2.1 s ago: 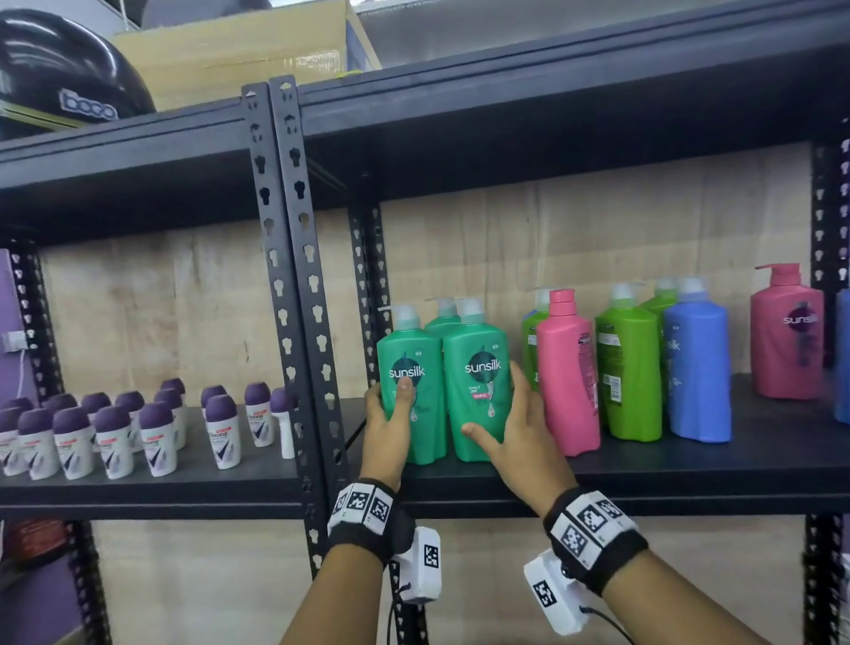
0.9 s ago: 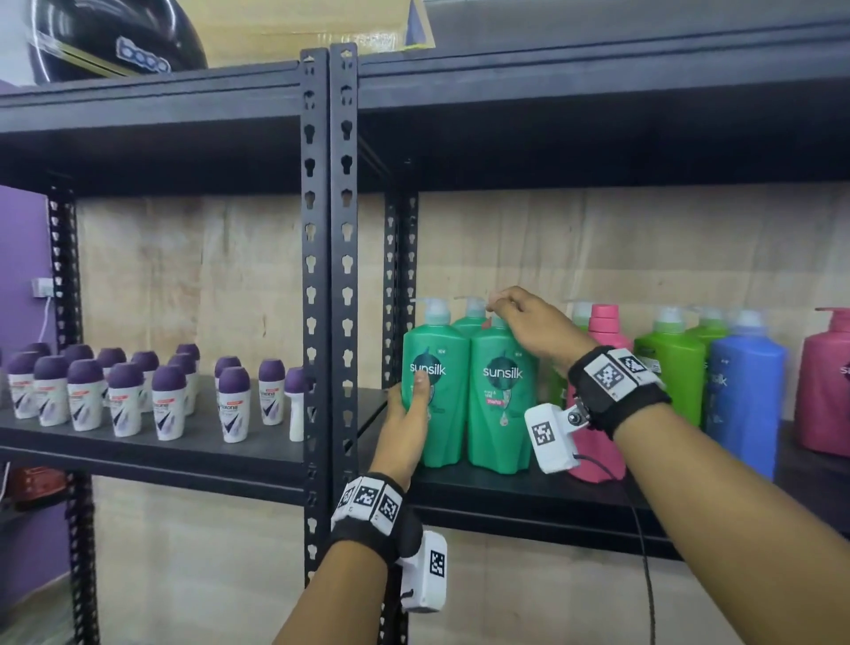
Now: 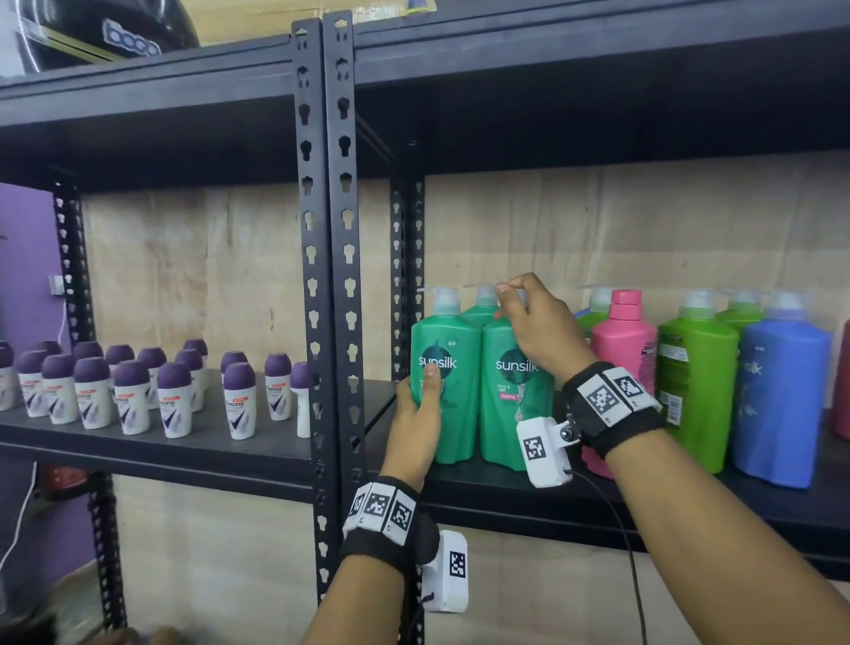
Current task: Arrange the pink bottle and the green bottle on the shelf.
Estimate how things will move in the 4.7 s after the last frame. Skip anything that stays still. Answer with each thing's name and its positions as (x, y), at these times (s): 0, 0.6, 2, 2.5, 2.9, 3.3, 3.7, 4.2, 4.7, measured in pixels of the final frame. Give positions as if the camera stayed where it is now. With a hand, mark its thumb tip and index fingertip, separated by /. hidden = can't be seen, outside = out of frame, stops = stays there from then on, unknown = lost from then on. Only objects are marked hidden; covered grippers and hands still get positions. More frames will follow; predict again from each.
teal Sunsilk pump bottle: (446, 383) (445, 383) (418, 370) (419, 371) (420, 370) (418, 374) (438, 377) (474, 377) (480, 377)
teal Sunsilk pump bottle: (514, 386) (516, 388) (485, 363) (482, 362) (481, 361) (484, 363) (495, 363) stops
left hand: (433, 360)/(424, 363) (434, 359)/(423, 363) (443, 380)/(389, 368) (443, 378)/(392, 369) (443, 379)/(393, 370) (441, 380)/(396, 369) (434, 394)/(416, 359) (465, 410)/(464, 378) (471, 417)/(463, 377)
right hand: (501, 285)/(502, 293) (504, 286)/(493, 296) (476, 297)/(494, 303) (472, 299)/(488, 308) (474, 298)/(489, 307) (482, 293)/(497, 303) (496, 344)/(507, 334) (480, 411)/(497, 380) (492, 418)/(510, 382)

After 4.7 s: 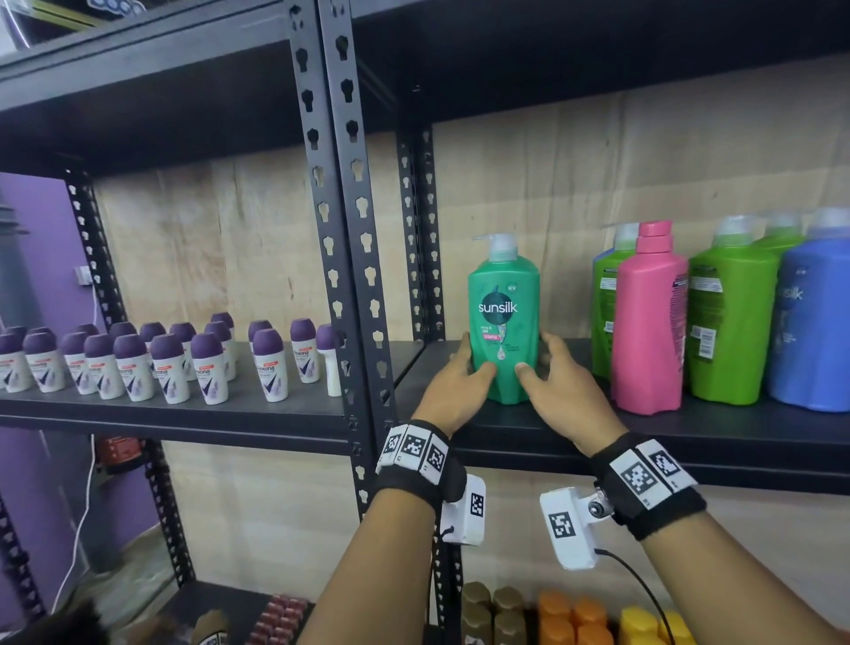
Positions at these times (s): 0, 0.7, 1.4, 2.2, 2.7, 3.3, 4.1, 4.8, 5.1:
pink pump bottle: (649, 324) (649, 324) (649, 324) (651, 329) (649, 323) (803, 333) outside outside outside
lime green pump bottle: (730, 317) (730, 317) (730, 317) (737, 327) (742, 330) outside outside outside outside
left hand: (497, 365)/(486, 327) (488, 363)/(476, 358) (645, 286)/(615, 252) (688, 314)/(609, 262) (697, 318)/(633, 309) outside/(760, 308) outside outside outside
right hand: (518, 364)/(534, 328) (536, 383)/(537, 364) (744, 292)/(772, 252) (717, 296)/(766, 245) (732, 307)/(748, 286) outside outside outside outside

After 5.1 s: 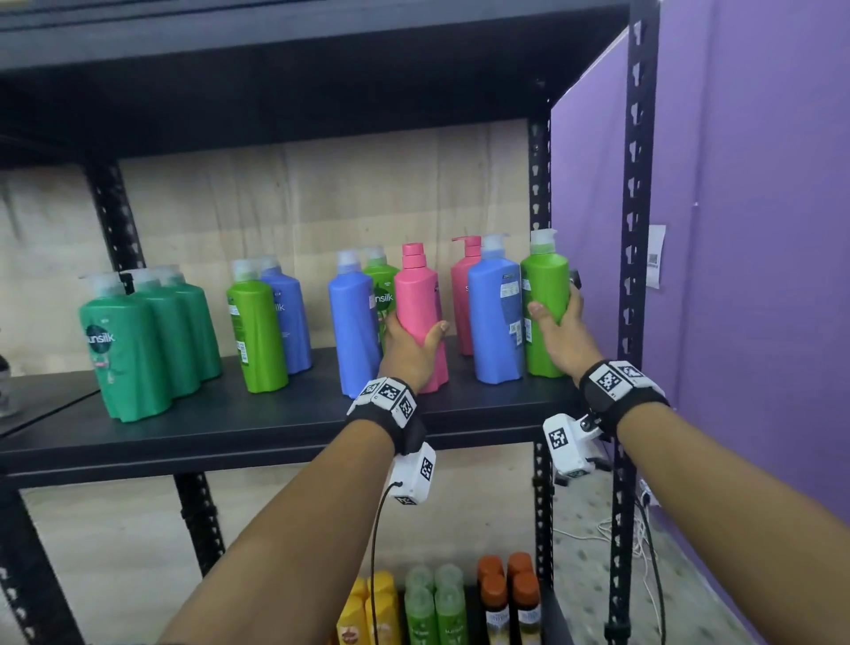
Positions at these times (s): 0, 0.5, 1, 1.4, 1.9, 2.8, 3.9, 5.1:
blue Sunsilk pump bottle: (355, 327) (355, 327) (358, 328) (357, 328) (353, 336) (353, 336) (225, 360) (209, 344)
blue Sunsilk pump bottle: (495, 314) (495, 314) (492, 314) (488, 313) (483, 322) (482, 323) (304, 347) (299, 327)
left hand: (445, 319)/(399, 309) (407, 313)/(395, 302) (368, 295)/(326, 275) (373, 319)/(327, 278) (372, 324)/(328, 278) (375, 299)/(336, 275) (249, 310)/(202, 289) (226, 310)/(179, 287)
right hand: (533, 301)/(562, 284) (529, 318)/(536, 295) (466, 297)/(507, 256) (464, 305)/(505, 254) (466, 299)/(492, 257) (460, 309)/(504, 262) (278, 314)/(312, 291) (285, 319)/(326, 299)

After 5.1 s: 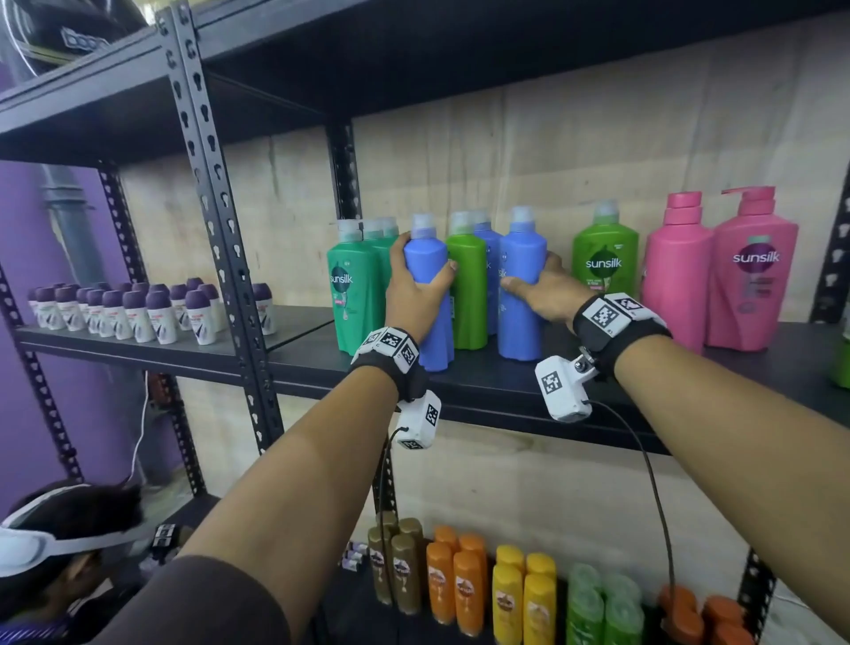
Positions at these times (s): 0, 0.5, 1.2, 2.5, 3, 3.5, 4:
blue Sunsilk pump bottle: (522, 287) (508, 289) (473, 283) stops
lime green pump bottle: (467, 286) (467, 286) (460, 288) (478, 275) (554, 295) (547, 291) (501, 266)
left hand: (450, 262)/(409, 237) (448, 266)/(409, 239) (439, 260)/(408, 238) (435, 261)/(405, 238) (436, 261)/(404, 239) (440, 281)/(420, 268) (441, 282)/(425, 273)
right hand: (502, 277)/(540, 260) (514, 246)/(524, 251) (450, 252)/(471, 244) (502, 232)/(534, 200) (577, 264)/(619, 227) (582, 271)/(617, 227) (536, 283)/(541, 264)

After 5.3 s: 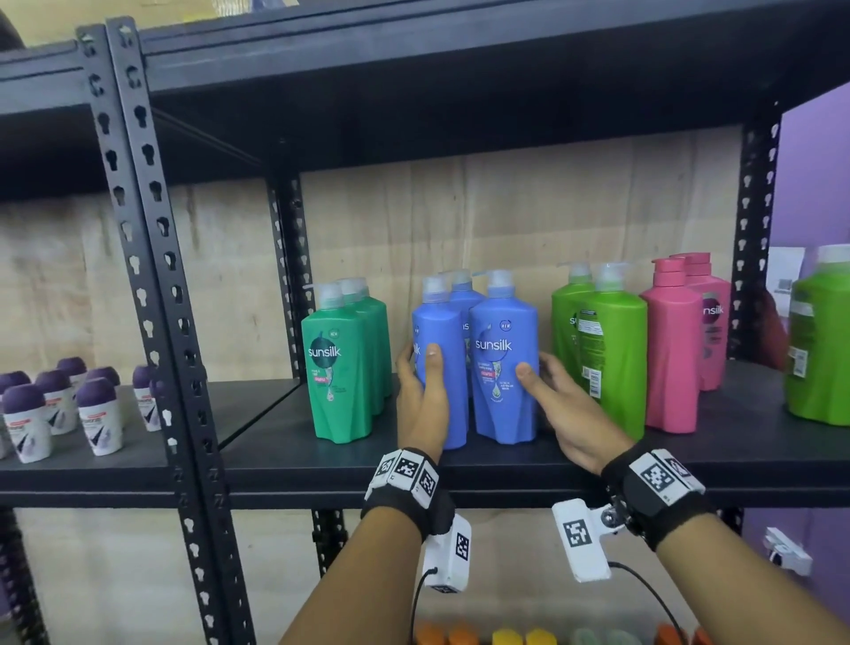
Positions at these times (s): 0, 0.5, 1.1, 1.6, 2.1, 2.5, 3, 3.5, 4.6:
blue Sunsilk pump bottle: (505, 363) (510, 361) (511, 363) (508, 362) (507, 359) (510, 359) (509, 360) (481, 352) (473, 345)
left hand: (433, 348)/(420, 338) (471, 368)/(409, 342) (478, 369)/(406, 338) (479, 370)/(404, 336) (481, 373)/(408, 338) (482, 373)/(407, 337) (471, 376)/(407, 340) stops
right hand: (519, 365)/(515, 353) (532, 360)/(519, 360) (521, 365)/(540, 338) (489, 278)/(486, 276) (484, 268)/(490, 279) (488, 272)/(490, 268) (493, 342)/(513, 325) (465, 339)/(493, 325) (449, 346)/(460, 318)

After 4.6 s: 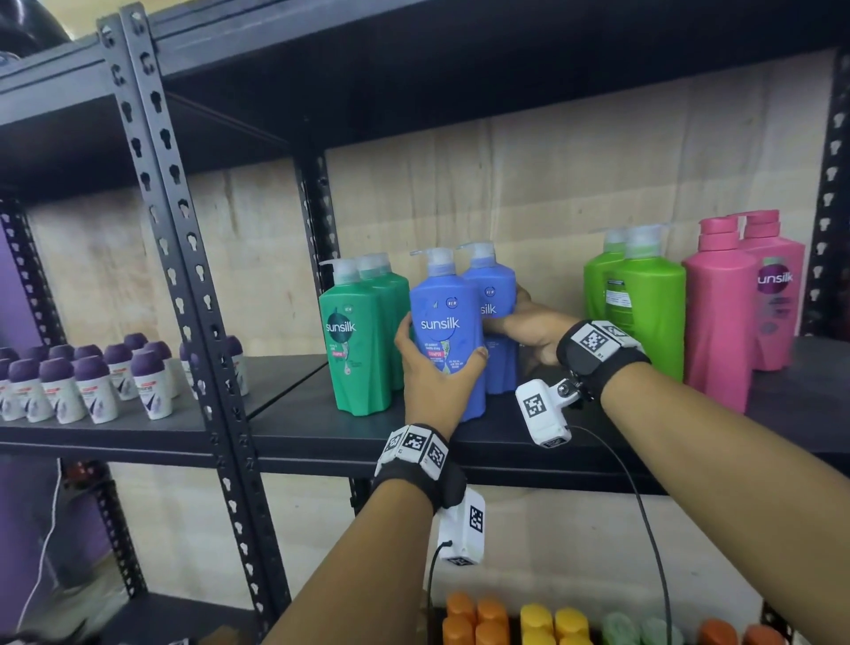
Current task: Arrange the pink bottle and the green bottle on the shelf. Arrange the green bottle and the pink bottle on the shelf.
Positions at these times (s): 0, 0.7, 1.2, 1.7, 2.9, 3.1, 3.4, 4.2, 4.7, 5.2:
pink pump bottle: (720, 319) (720, 319) (720, 319) (720, 319) (720, 319) (720, 319) (727, 325) (716, 325) (794, 322) (816, 319)
blue Sunsilk pump bottle: (448, 339) (474, 336) stops
left hand: (483, 351)/(418, 317) (501, 351)/(460, 319) (495, 346)/(461, 324) (485, 352)/(461, 331) (830, 310)/(780, 315) (818, 278)/(740, 240) (795, 257)/(694, 223) (784, 293)/(726, 277) outside/(803, 260) outside/(832, 257)
right hand: (464, 322)/(480, 292) (492, 398)/(510, 347) (490, 395)/(508, 356) (504, 390)/(512, 380) outside outside outside outside outside outside

